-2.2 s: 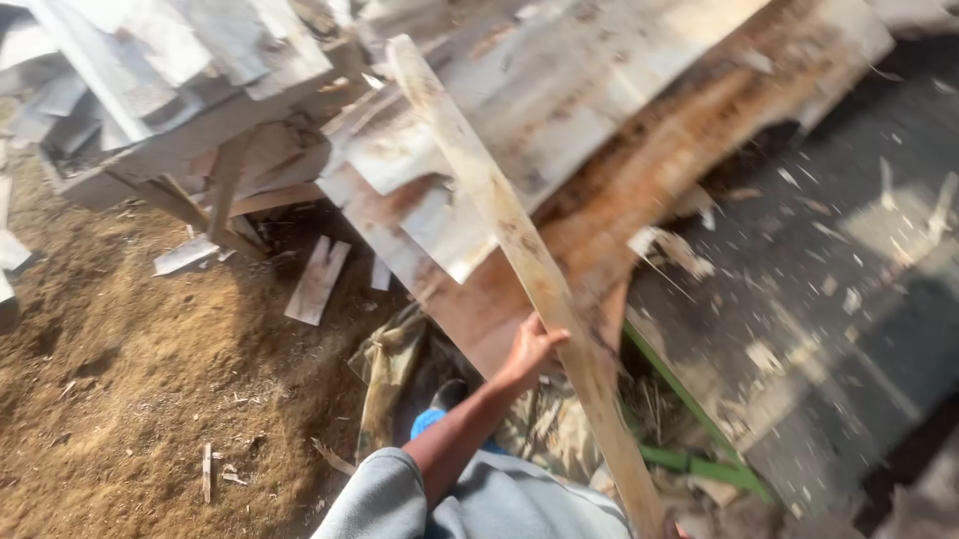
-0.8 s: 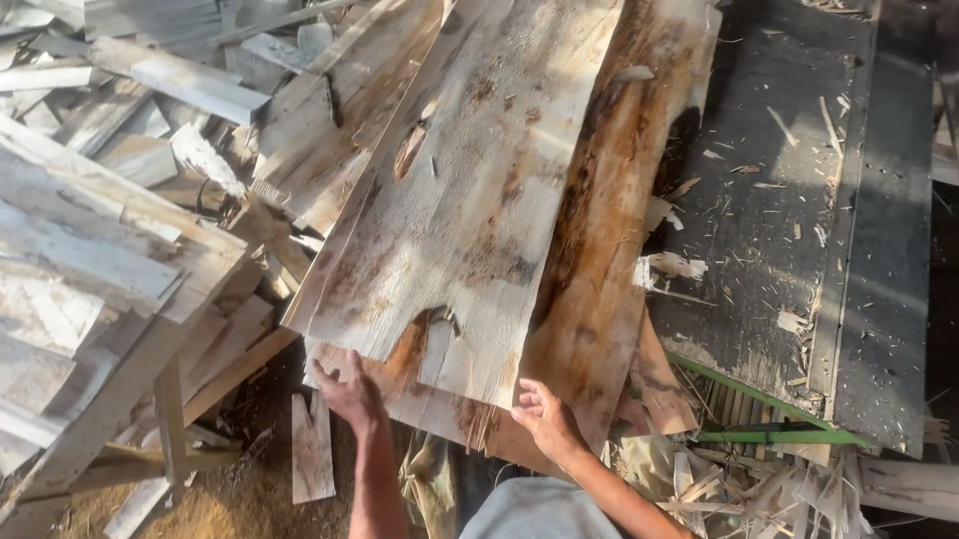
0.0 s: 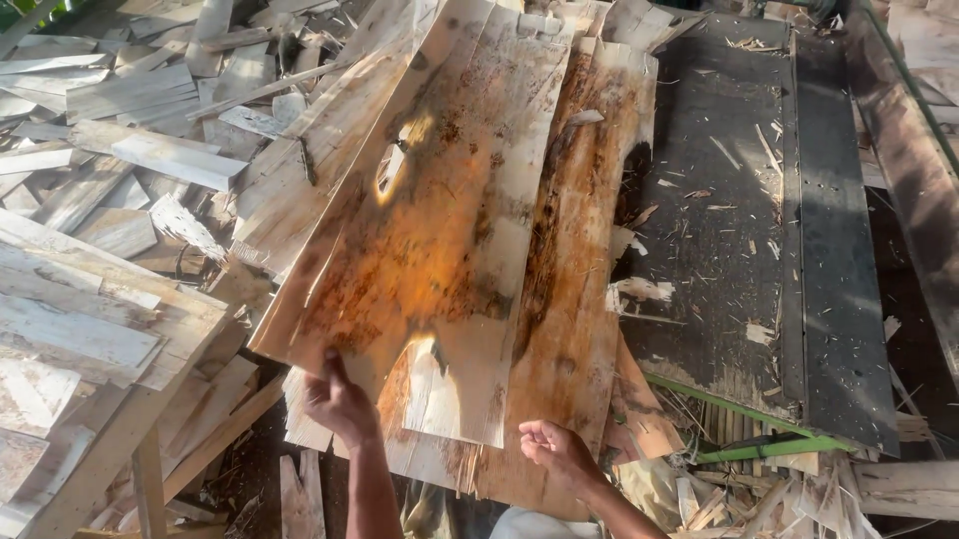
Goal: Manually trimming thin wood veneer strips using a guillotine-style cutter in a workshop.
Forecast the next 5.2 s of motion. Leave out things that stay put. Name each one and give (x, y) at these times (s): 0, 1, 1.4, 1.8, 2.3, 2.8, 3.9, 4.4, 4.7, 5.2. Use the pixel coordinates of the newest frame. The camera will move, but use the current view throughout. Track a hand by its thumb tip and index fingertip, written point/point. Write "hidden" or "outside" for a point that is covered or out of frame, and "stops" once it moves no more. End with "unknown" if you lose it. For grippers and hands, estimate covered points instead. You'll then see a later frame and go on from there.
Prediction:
wide pale veneer sheet with notched end: (412, 202) (628, 253) (633, 244) (632, 243) (637, 257) (644, 256) (628, 268) (633, 238) (635, 226) (676, 254)
left hand: (332, 354)/(337, 356) (602, 424)/(597, 378) (500, 374)/(476, 341) (500, 373)/(474, 339) (503, 369)/(476, 336) (505, 371)/(477, 337) (555, 194)/(535, 182) (541, 200)/(536, 212) (543, 200)/(534, 206) (540, 205)/(530, 186)
right hand: (524, 444)/(522, 431) (711, 457)/(707, 441) (709, 451)/(702, 437) (704, 452)/(707, 445) (727, 444)/(738, 436) (751, 450)/(770, 443) (684, 291)/(703, 290) (680, 286)/(681, 287) (670, 267)/(675, 266) (709, 270)/(718, 276)

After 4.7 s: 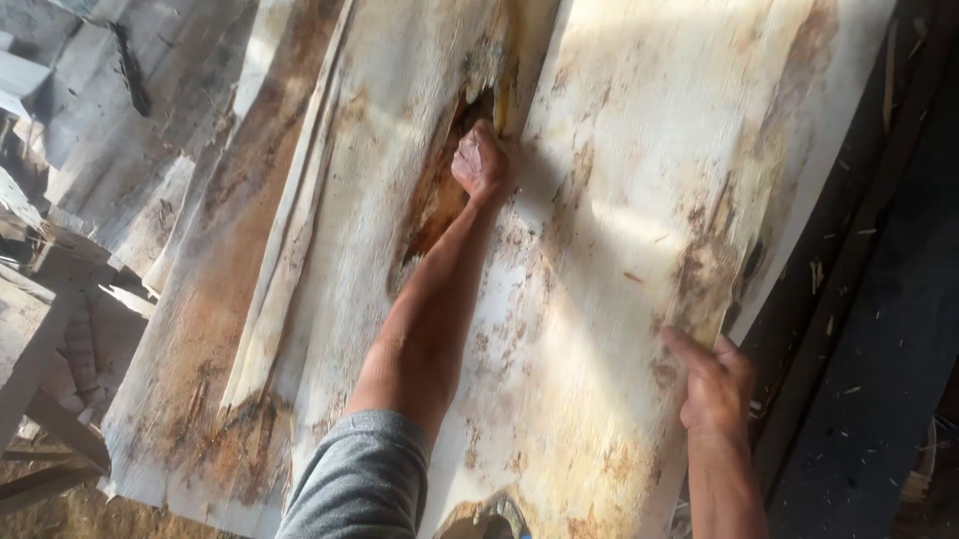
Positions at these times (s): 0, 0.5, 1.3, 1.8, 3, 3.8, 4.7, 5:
wide pale veneer sheet with notched end: (637, 247) (694, 281) (731, 302) (741, 353) (799, 432) (815, 384) outside outside
left hand: (511, 136)/(496, 144) (502, 151)/(488, 115) (411, 273)/(434, 261) (468, 427)/(485, 395) (393, 471)/(405, 455) (552, 511)/(542, 465) outside/(650, 536) (619, 526)/(640, 507)
right hand: (669, 337)/(681, 323) (735, 328)/(748, 328) (777, 334)/(796, 337) (722, 366)/(793, 350) (522, 487)/(554, 451) outside outside outside

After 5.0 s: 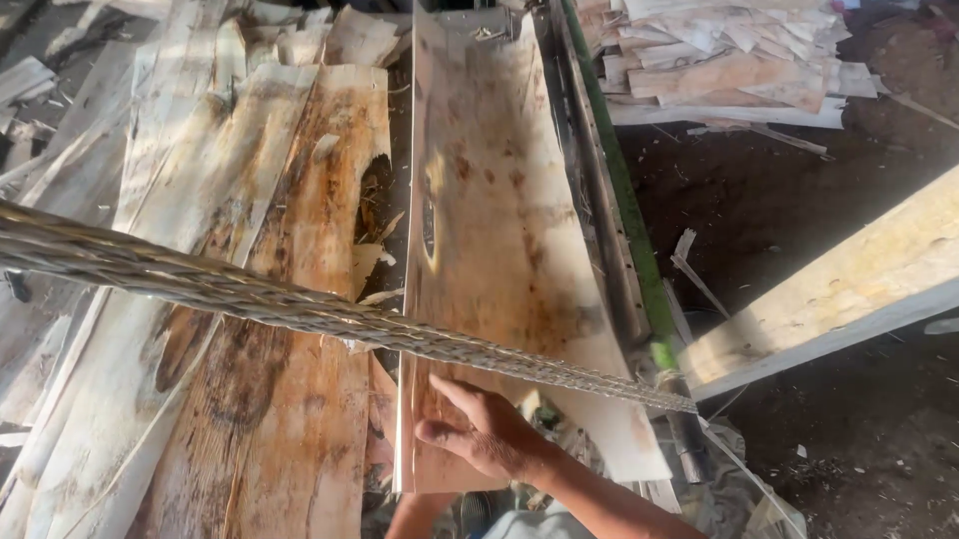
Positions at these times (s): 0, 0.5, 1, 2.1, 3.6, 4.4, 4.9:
wide pale veneer sheet with notched end: (494, 247) (495, 252) (505, 253) (523, 216) (528, 226) (509, 216) (487, 271)
green cutter blade arm with handle: (614, 195) (614, 195) (614, 197) (609, 182) (619, 209) (617, 223) (633, 243)
left hand: (426, 448)/(449, 434) (442, 402)/(438, 395) (448, 373)/(451, 365) (461, 311)/(478, 297) (497, 250)/(483, 237) (456, 283)/(455, 277) (414, 354)/(403, 339)
right hand: (428, 432)/(441, 398) (627, 463)/(614, 448) (658, 421)/(655, 402) (660, 401)/(665, 376) (671, 407)/(681, 387) (646, 432)/(664, 407) (681, 430)/(666, 410)

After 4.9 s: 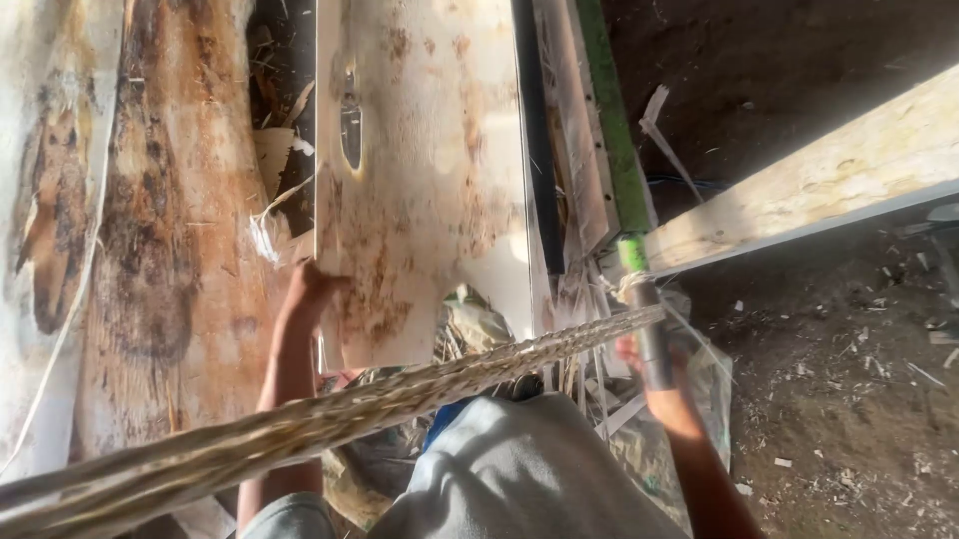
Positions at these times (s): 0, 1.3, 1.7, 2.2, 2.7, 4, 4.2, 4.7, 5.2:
wide pale veneer sheet with notched end: (427, 172) (412, 155) (410, 155) (405, 169) (424, 156) (435, 193) (436, 195) (439, 209) (438, 201)
green cutter blade arm with handle: (596, 127) (567, 84) stops
left hand: (353, 276)/(339, 260) (501, 277)/(480, 243) (330, 330)/(292, 316) (344, 345)/(344, 334) (378, 322)/(379, 319) (374, 289)/(367, 278) (373, 292)/(363, 271) (358, 273)/(360, 268) (367, 299)/(365, 293)

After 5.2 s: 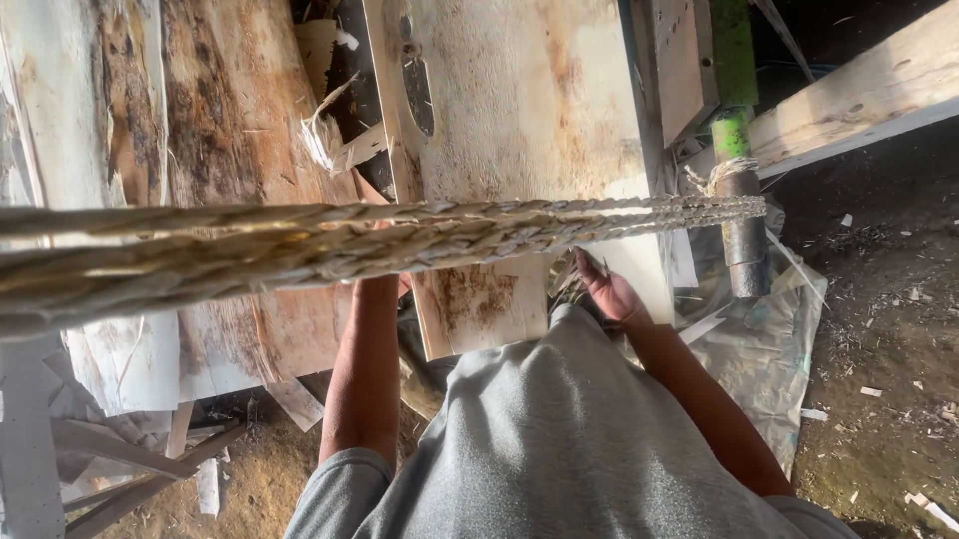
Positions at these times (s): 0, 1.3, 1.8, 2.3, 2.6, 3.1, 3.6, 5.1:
wide pale veneer sheet with notched end: (509, 135) (470, 112) (376, 178) (207, 304) (254, 317) (76, 386) outside outside
pale veneer sheet with large ragged hole: (90, 150) (90, 150) (90, 150) (90, 150) (90, 150) (90, 150) (90, 150) (44, 270)
left hand: (435, 242)/(431, 235) (441, 247)/(433, 241) (388, 285)/(383, 267) (323, 368)/(320, 360) (348, 370)/(341, 360) (276, 432)/(268, 423) outside (120, 403)/(93, 398)
right hand: (599, 256)/(580, 249) (671, 334)/(642, 327) (579, 328)/(576, 328) (532, 331)/(521, 321) (535, 329)/(529, 324) (492, 296)/(481, 286) outside (269, 375)/(273, 367)

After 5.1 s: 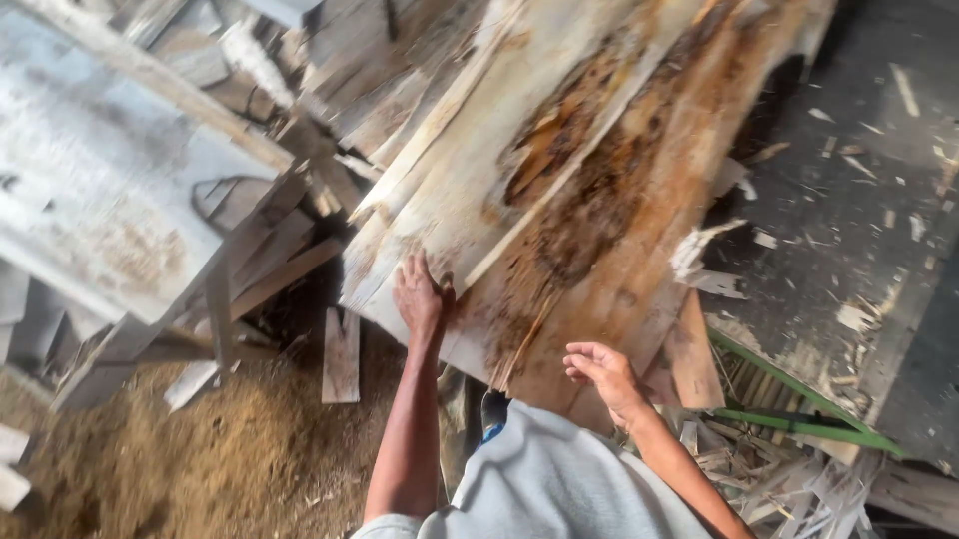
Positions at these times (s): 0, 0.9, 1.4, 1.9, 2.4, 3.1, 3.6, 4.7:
pale veneer sheet with large ragged hole: (502, 142) (495, 161) (514, 153) (577, 152) (586, 145) (601, 155) (724, 208) (895, 321)
left hand: (453, 274)/(433, 252) (349, 290)/(324, 280) (367, 277)/(355, 270) (393, 269)/(418, 272) (435, 215)/(431, 205) (467, 244)/(463, 241) (595, 309)/(605, 303) (729, 365)/(767, 398)
right hand: (577, 357)/(569, 349) (463, 321)/(479, 296) (458, 279)/(494, 271) (567, 289)/(569, 271) (572, 294)/(586, 269) (587, 306)/(626, 293) (738, 400)/(753, 352) (811, 481)/(813, 449)

